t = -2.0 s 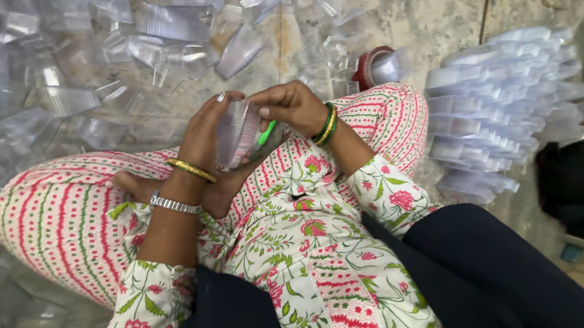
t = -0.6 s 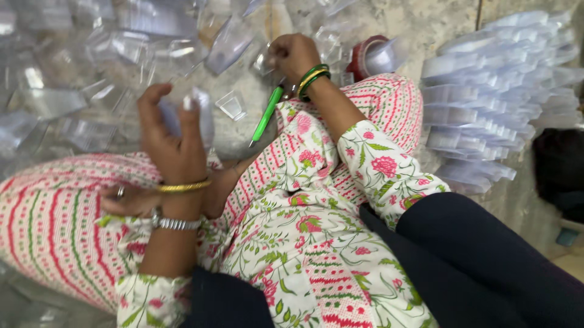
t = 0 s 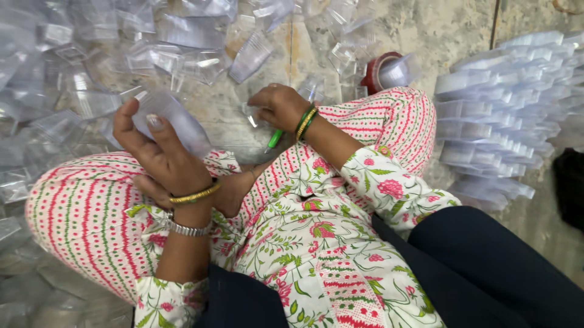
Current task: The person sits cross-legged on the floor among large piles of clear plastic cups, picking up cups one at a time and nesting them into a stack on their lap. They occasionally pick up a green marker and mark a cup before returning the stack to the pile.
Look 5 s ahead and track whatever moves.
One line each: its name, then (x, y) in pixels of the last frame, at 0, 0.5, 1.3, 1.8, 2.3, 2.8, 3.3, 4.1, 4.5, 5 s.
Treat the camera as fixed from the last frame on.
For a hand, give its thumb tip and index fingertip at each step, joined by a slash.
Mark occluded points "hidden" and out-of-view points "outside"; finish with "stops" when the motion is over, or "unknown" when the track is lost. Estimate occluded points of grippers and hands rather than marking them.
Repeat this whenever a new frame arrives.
tall stack of clear plastic cups: (173, 123) (250, 136) (188, 131) (199, 127) (226, 137) (244, 147) (241, 137) (233, 142) (233, 146) (241, 143)
clear plastic cup: hidden hidden (224, 103) (239, 104) (251, 86) (249, 125) hidden hidden hidden hidden
short stack of clear plastic cups: (250, 56) (250, 56) (250, 56) (250, 56) (250, 56) (250, 56) (247, 59) (244, 76) stops
clear plastic cup: hidden hidden hidden hidden hidden hidden hidden (270, 68) (289, 60) (258, 97)
left hand: (156, 121)/(139, 104) (252, 138)/(232, 111) (181, 122)/(169, 101) (177, 110)/(171, 98) (214, 109)/(216, 108) (242, 125)/(245, 107) (221, 106)/(239, 99) (219, 109)/(224, 102) (223, 113)/(225, 104) (235, 117)/(235, 104)
right hand: (259, 116)/(251, 103) (242, 96)/(242, 92) (209, 65)/(203, 52) (266, 101)/(257, 93) (272, 100)/(269, 91) (275, 131)/(263, 127) (269, 67)/(270, 51) (280, 71)/(276, 64) (301, 62)/(298, 52) (284, 95)/(273, 86)

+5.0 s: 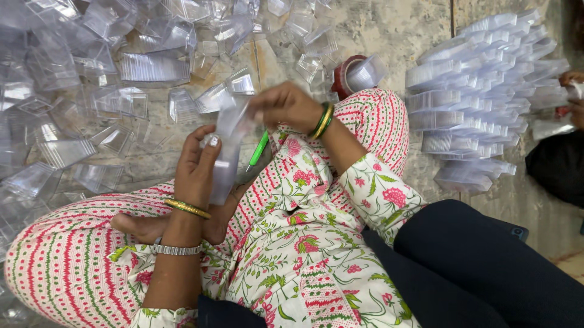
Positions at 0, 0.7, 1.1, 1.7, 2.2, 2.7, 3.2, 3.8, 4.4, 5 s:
tall stack of clear plastic cups: (224, 166) (215, 156) (218, 160) (231, 169) (236, 170) (203, 151) (201, 146) (201, 141) (205, 138) (212, 139)
green utility knife: (258, 149) (258, 149) (258, 149) (258, 149) (258, 152) (259, 155) (259, 157) (241, 102) (260, 139) (252, 135)
clear plastic cup: (241, 82) (243, 80) (240, 76) (234, 137) hidden hidden hidden hidden hidden hidden
left hand: (214, 142)/(213, 128) (178, 136)/(204, 122) (183, 138)/(211, 125) (211, 145)/(227, 126) (218, 160)/(221, 120) (160, 148)/(153, 136) (233, 155)/(189, 127) (224, 150)/(177, 127) (216, 153)/(180, 127) (215, 157)/(187, 128)
right hand: (260, 113)/(247, 106) (255, 85)/(257, 84) (257, 80)/(254, 73) (252, 140)/(234, 123) (264, 160)/(234, 123) (244, 169)/(218, 130) (260, 147)/(245, 135) (247, 115)/(238, 99) (252, 151)/(243, 132) (249, 143)/(243, 129)

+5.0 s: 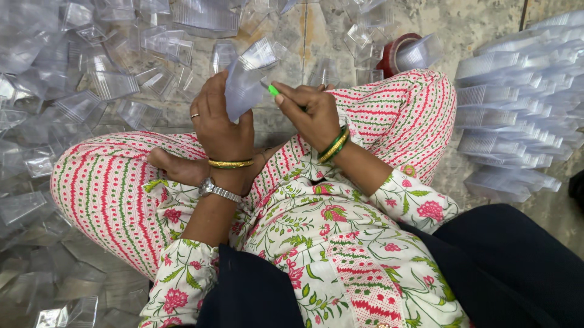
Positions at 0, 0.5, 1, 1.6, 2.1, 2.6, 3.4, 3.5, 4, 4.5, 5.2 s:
tall stack of clear plastic cups: (245, 89) (245, 96) (257, 86) (263, 88) (266, 103) (244, 103) (284, 118) (282, 123) (262, 102) (282, 114) (276, 112)
green utility knife: (283, 97) (300, 87) (309, 108) (313, 105) (316, 112) (316, 112) (337, 90) (330, 93) (309, 105) (320, 83) (325, 70)
left hand: (244, 110)/(222, 72) (251, 104)/(226, 68) (231, 89)/(235, 65) (265, 104)/(253, 72) (289, 142)/(274, 88) (266, 131)/(253, 94) (274, 136)/(281, 100) (273, 133)/(281, 100) (280, 123)/(242, 78) (298, 135)/(265, 88) (289, 132)/(266, 89)
right hand: (280, 101)/(276, 86) (286, 98)/(279, 75) (287, 122)/(277, 85) (296, 96)/(282, 93) (306, 106)/(282, 103) (310, 113)/(283, 111) (331, 98)/(290, 71) (325, 102)/(289, 79) (311, 113)/(298, 90) (318, 93)/(308, 75) (322, 80)/(311, 65)

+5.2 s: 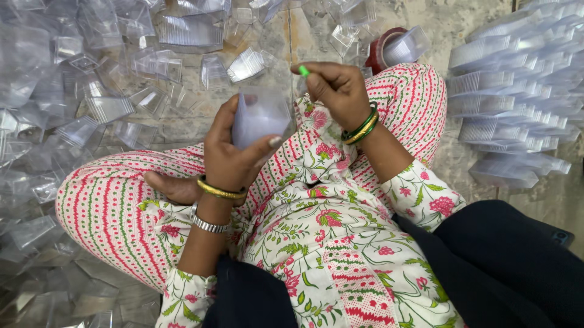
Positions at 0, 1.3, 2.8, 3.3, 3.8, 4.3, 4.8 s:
tall stack of clear plastic cups: (261, 118) (273, 86) (280, 111) (280, 128) (287, 118) (472, 113) (465, 113)
green utility knife: (306, 73) (309, 106) (320, 120) (328, 106) (328, 129) (461, 144) (449, 143)
left hand: (275, 137)/(249, 97) (215, 103)/(238, 77) (264, 115)/(262, 95) (256, 112)/(265, 113) (263, 117)/(273, 107) (264, 112)/(277, 100) (227, 106)/(238, 97)
right hand: (304, 83)/(293, 69) (296, 123)/(280, 79) (297, 144)/(297, 61) (300, 117)/(294, 87) (301, 160)/(308, 73) (497, 109)/(470, 110) (487, 118)/(458, 121)

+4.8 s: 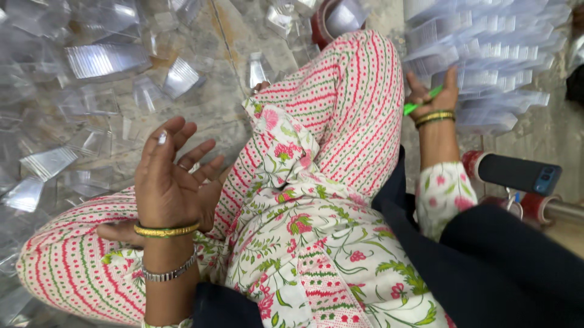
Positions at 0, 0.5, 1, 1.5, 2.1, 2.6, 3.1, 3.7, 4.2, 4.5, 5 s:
green utility knife: (422, 100) (349, 75) (252, 41) (247, 43) (240, 46) stops
small stack of clear plastic cups: hidden hidden hidden (207, 103) (203, 116) (198, 122) (205, 124) (211, 116) (216, 119) (168, 108) (142, 135)
clear plastic cup: hidden hidden hidden (236, 85) (236, 86) (236, 86) (226, 78) (217, 92) hidden hidden hidden
left hand: (162, 139)/(175, 123) (142, 130)/(128, 122) (155, 118)/(133, 109) (158, 123)/(137, 114) (188, 121)/(173, 105) (170, 115)/(180, 92) (130, 136)/(188, 95) (131, 139)/(147, 95) (188, 122)/(164, 89) (182, 97)/(152, 89) (148, 113)/(132, 120)
right hand: (455, 65)/(427, 74) outside (229, 29)/(220, 14) (248, 31)/(241, 22) (223, 113)/(212, 107) (244, 80)/(253, 73) (227, 64)/(224, 56) (236, 115)/(224, 108) (238, 120)/(224, 115) (250, 99)/(253, 100) (233, 102)/(243, 97)

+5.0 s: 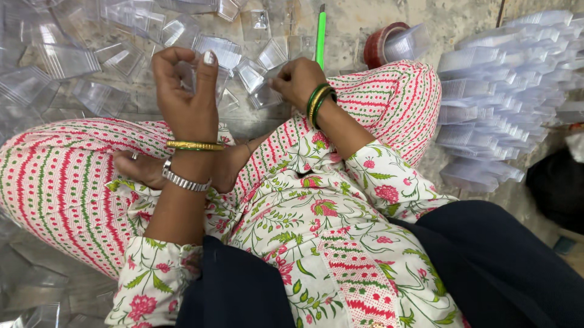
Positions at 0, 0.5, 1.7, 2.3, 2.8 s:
small stack of clear plastic cups: (193, 77) (235, 86) (247, 76) (199, 69) (193, 71)
clear plastic cup: (266, 93) (260, 80) hidden hidden hidden
left hand: (212, 57)/(191, 57) (241, 84)/(227, 79) (260, 85)/(238, 56) (168, 43)/(174, 47) (160, 47)/(167, 46)
right hand: (271, 84)/(281, 83) (282, 81)/(274, 77) (259, 62)/(257, 69) (290, 69)/(294, 68) (255, 66)/(260, 56)

